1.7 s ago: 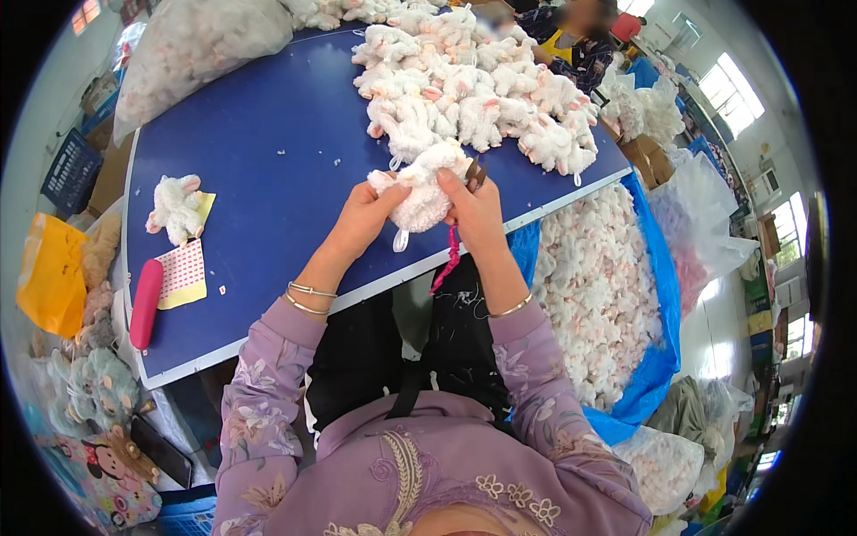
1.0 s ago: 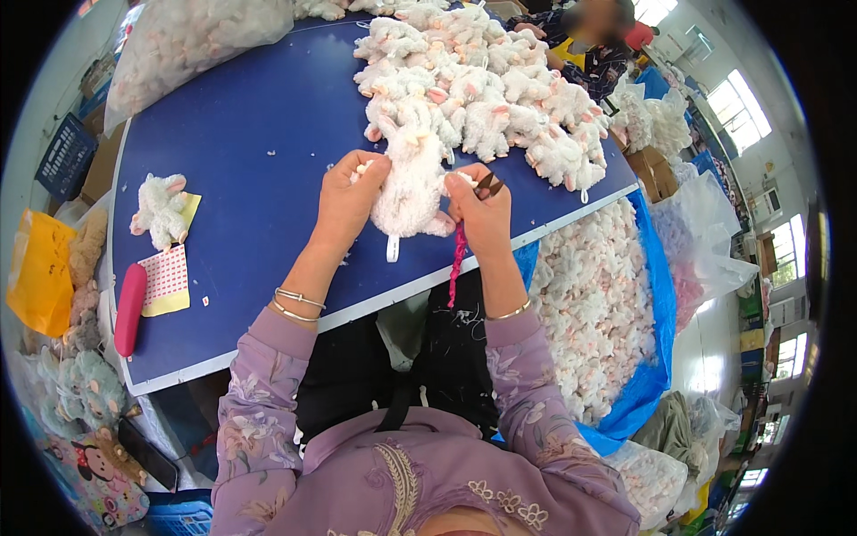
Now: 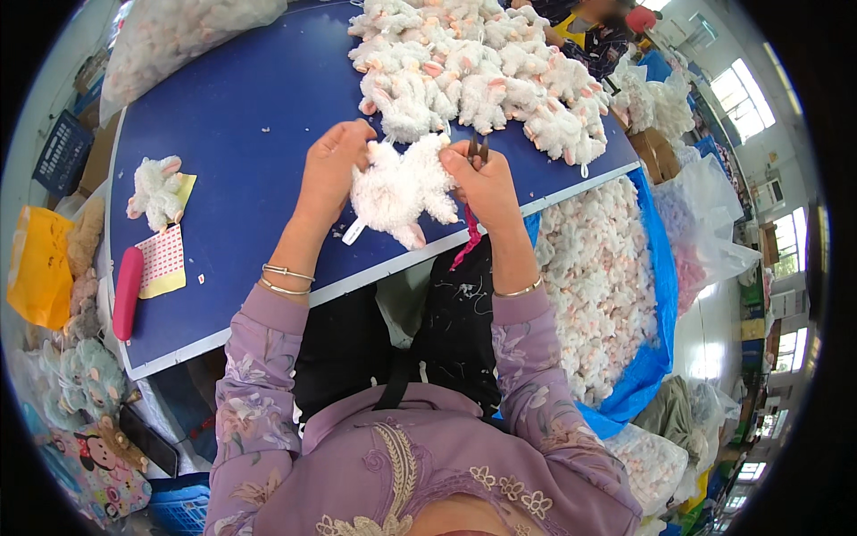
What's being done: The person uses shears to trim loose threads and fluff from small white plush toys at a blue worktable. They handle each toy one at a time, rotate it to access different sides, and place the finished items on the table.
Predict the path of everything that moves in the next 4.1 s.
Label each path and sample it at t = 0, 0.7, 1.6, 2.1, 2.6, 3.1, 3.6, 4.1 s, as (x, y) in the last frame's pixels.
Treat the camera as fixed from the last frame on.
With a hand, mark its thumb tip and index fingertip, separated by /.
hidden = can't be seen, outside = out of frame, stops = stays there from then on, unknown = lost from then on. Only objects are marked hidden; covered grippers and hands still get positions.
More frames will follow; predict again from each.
metal shears with pink cord: (477, 155) (473, 181) (474, 182) (450, 178) (681, 232) (439, 131) (473, 121) (475, 128)
white plush bunny: (399, 188) (413, 155) (379, 158) (374, 157) (722, 172) hidden hidden hidden
white plush bunny: (404, 107) (404, 107) (404, 107) (404, 107) (404, 107) (396, 114) (396, 136) (392, 151)
left hand: (366, 129)/(377, 136) (382, 140)/(395, 139) (355, 136)/(366, 129) (348, 134)/(362, 131) (345, 133)/(357, 134) (346, 132)/(355, 130) (397, 163)/(403, 135) (364, 136)/(377, 129)
right hand: (442, 156)/(441, 163) (445, 185)/(441, 163) (437, 182)/(441, 161) (412, 172)/(419, 169) (705, 206)/(691, 178) (420, 134)/(420, 134) (442, 127)/(439, 133) (449, 124)/(446, 135)

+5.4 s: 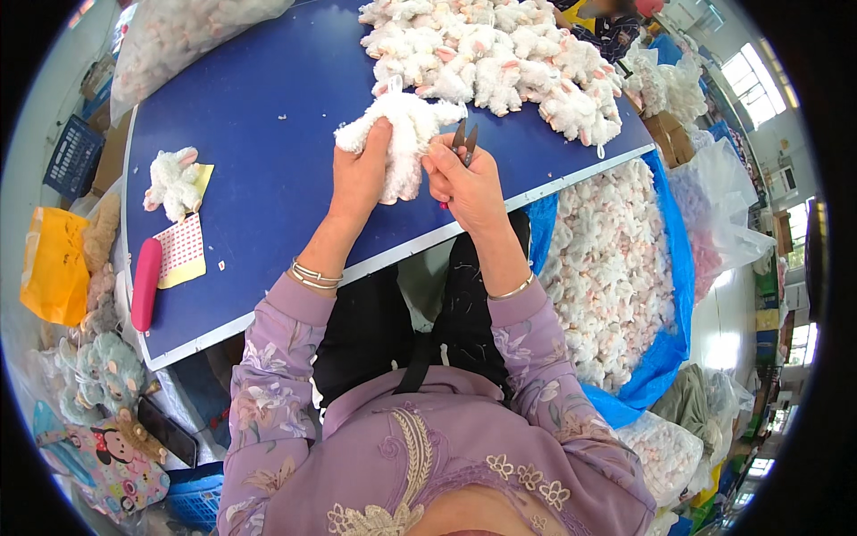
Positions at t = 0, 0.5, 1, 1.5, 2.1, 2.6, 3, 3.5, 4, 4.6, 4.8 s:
metal shears with pink cord: (463, 143) (473, 147) (457, 155) (427, 165) (430, 155) (457, 153) (483, 189) (503, 161) (487, 127) (493, 150) (503, 144)
white plush bunny: (400, 137) (405, 145) (403, 141) (399, 142) (395, 143) (399, 145) (402, 151) (409, 154) (434, 161) (435, 129) (438, 128)
right hand: (434, 147)/(432, 161) (450, 148)/(446, 166) (491, 148)/(460, 160) (429, 167)/(431, 179) (433, 161)/(433, 179) (467, 151)/(451, 169) (446, 207)/(452, 210) (469, 164)/(477, 126) (452, 139)/(464, 131) (499, 120)/(468, 131) (491, 134)/(473, 135)

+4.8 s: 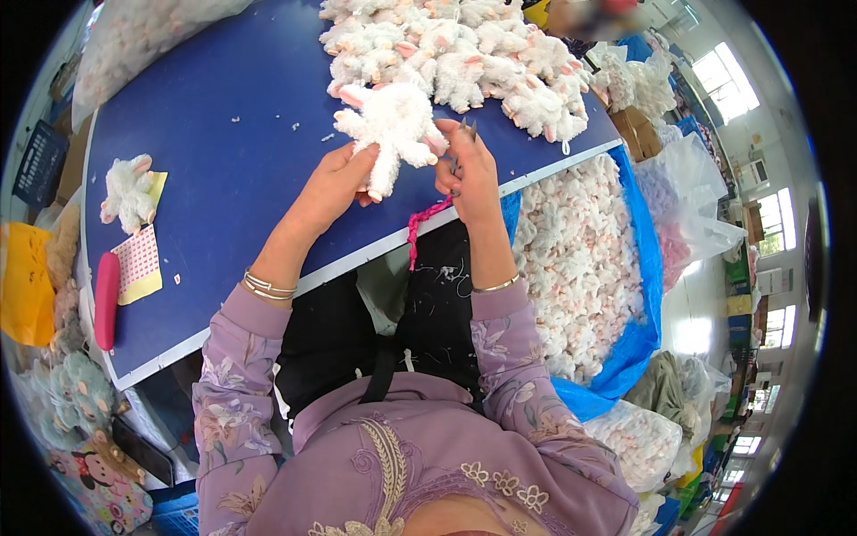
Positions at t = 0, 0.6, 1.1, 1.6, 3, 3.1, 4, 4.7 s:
metal shears with pink cord: (463, 142) (443, 155) (458, 139) (453, 139) (484, 89) (487, 89) (445, 148) (428, 151)
white plush bunny: (392, 129) (401, 142) (402, 140) (360, 128) hidden hidden hidden hidden
white plush bunny: (408, 70) (408, 70) (408, 70) (408, 70) (430, 139) (436, 153) (379, 131) (386, 140)
left hand: (376, 145)/(384, 168) (394, 169)/(393, 175) (375, 140)/(371, 147) (371, 137)/(370, 158) (381, 148)/(367, 126) (383, 148)/(373, 127) (390, 150)/(393, 148) (370, 147)/(378, 156)
right hand: (451, 132)/(433, 133) (419, 155)/(418, 144) (430, 134)/(425, 134) (436, 130)/(423, 134) (465, 101)/(455, 104) (467, 102)/(456, 104) (441, 125)/(424, 131) (396, 157)/(394, 146)

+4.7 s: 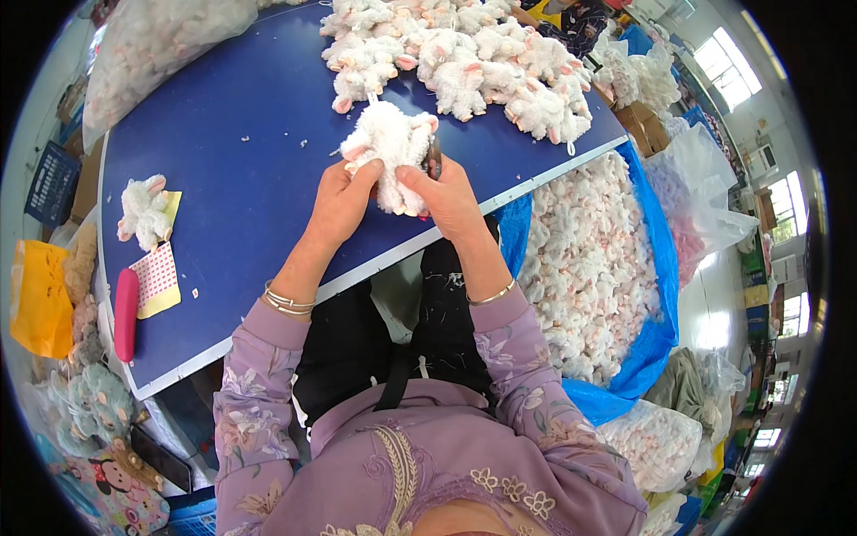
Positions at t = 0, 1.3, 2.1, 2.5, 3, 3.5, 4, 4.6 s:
metal shears with pink cord: (433, 161) (449, 161) (502, 141) (470, 146) (459, 130) (453, 132) (457, 118) (502, 107)
white plush bunny: (391, 153) (402, 169) (440, 141) (408, 152) (421, 172) (409, 168) (410, 156) (163, 182)
left hand: (376, 161)/(384, 169) (390, 165)/(388, 159) (348, 141)/(365, 150) (408, 184)/(403, 168) (410, 206)/(400, 210) (401, 182)/(387, 158) (404, 182)/(394, 159) (215, 181)/(241, 174)
right hand: (401, 169)/(399, 158) (423, 160)/(420, 165) (473, 133)/(467, 140) (453, 142)/(438, 141) (426, 144)/(422, 143) (428, 133)/(423, 146) (430, 118)/(423, 134) (474, 105)/(482, 108)

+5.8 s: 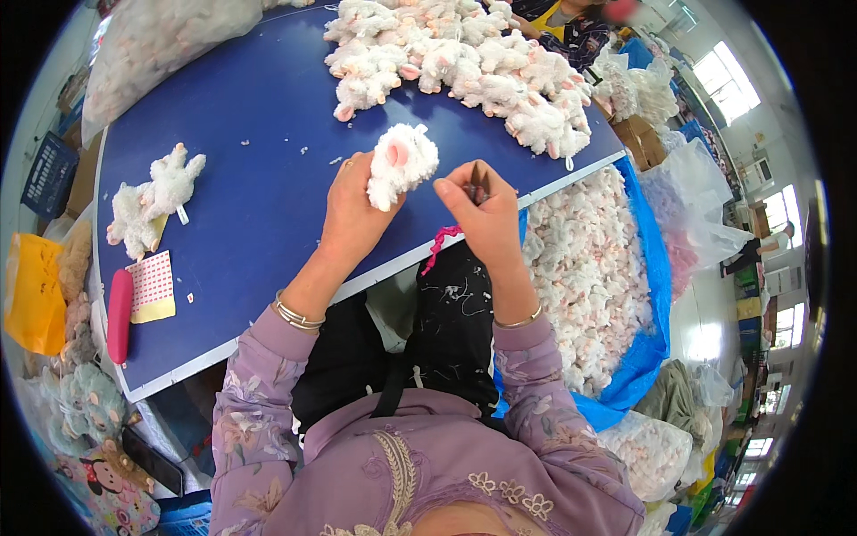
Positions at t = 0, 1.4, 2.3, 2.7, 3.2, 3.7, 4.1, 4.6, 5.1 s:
metal shears with pink cord: (477, 186) (507, 167) (535, 170) (530, 169) (471, 184) (470, 175) (474, 173) (462, 178) (491, 170)
white plush bunny: (400, 163) (418, 177) (411, 162) (418, 168) (415, 169) (419, 173) stops
left hand: (399, 190)/(393, 161) (377, 152)/(378, 159) (396, 171)/(387, 151) (406, 182)/(396, 158) (403, 192)/(397, 166) (404, 194)/(403, 175) (404, 196)/(410, 165) (400, 201)/(411, 175) (398, 198)/(409, 176)
right hand: (439, 185)/(449, 192) (472, 160)/(463, 161) (560, 143)/(520, 137) (497, 161)/(487, 170) (432, 182)/(437, 158) (437, 178)/(441, 165) (447, 178)/(444, 177) (440, 182)/(439, 166) (462, 171)/(456, 177)

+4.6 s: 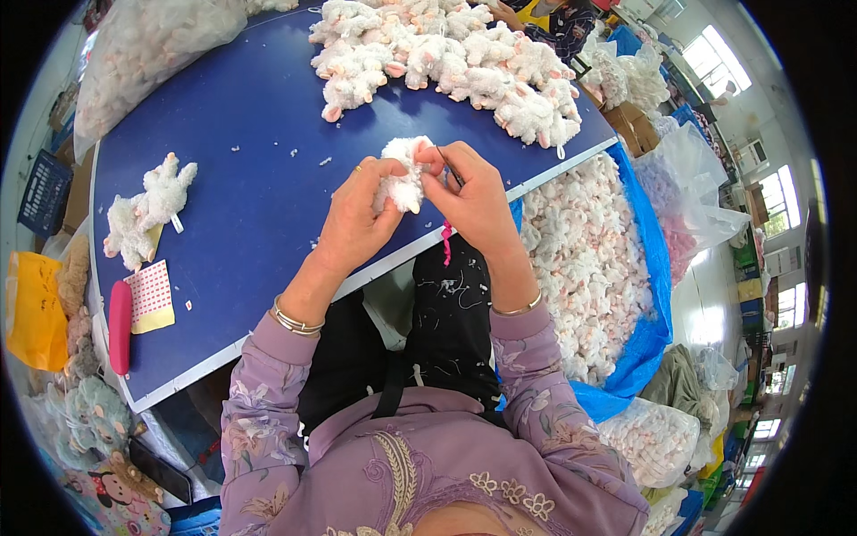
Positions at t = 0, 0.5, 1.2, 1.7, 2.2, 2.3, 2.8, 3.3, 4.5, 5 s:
metal shears with pink cord: (450, 172) (479, 161) (425, 175) (421, 170) (491, 170) (476, 154) (449, 153) (465, 156) (455, 143) (446, 141)
white plush bunny: (406, 172) (410, 171) (404, 163) (405, 164) (414, 172) (422, 182) (428, 209) (401, 171) (391, 188) (395, 189)
left hand: (390, 198)/(399, 171) (388, 195)/(398, 173) (386, 191)/(392, 169) (389, 193)/(395, 171) (385, 177)/(386, 157) (392, 183)/(395, 162) (424, 220)/(421, 197) (410, 178)/(407, 182) (363, 154)/(375, 180) (369, 157)/(379, 184)
right hand: (428, 177)/(427, 161) (449, 164)/(444, 171) (428, 179)/(435, 195) (427, 173)/(430, 188) (494, 141)/(465, 149) (467, 144)/(444, 146) (417, 172)/(423, 164) (444, 153)/(437, 146) (423, 166)/(416, 152) (418, 154)/(426, 150)

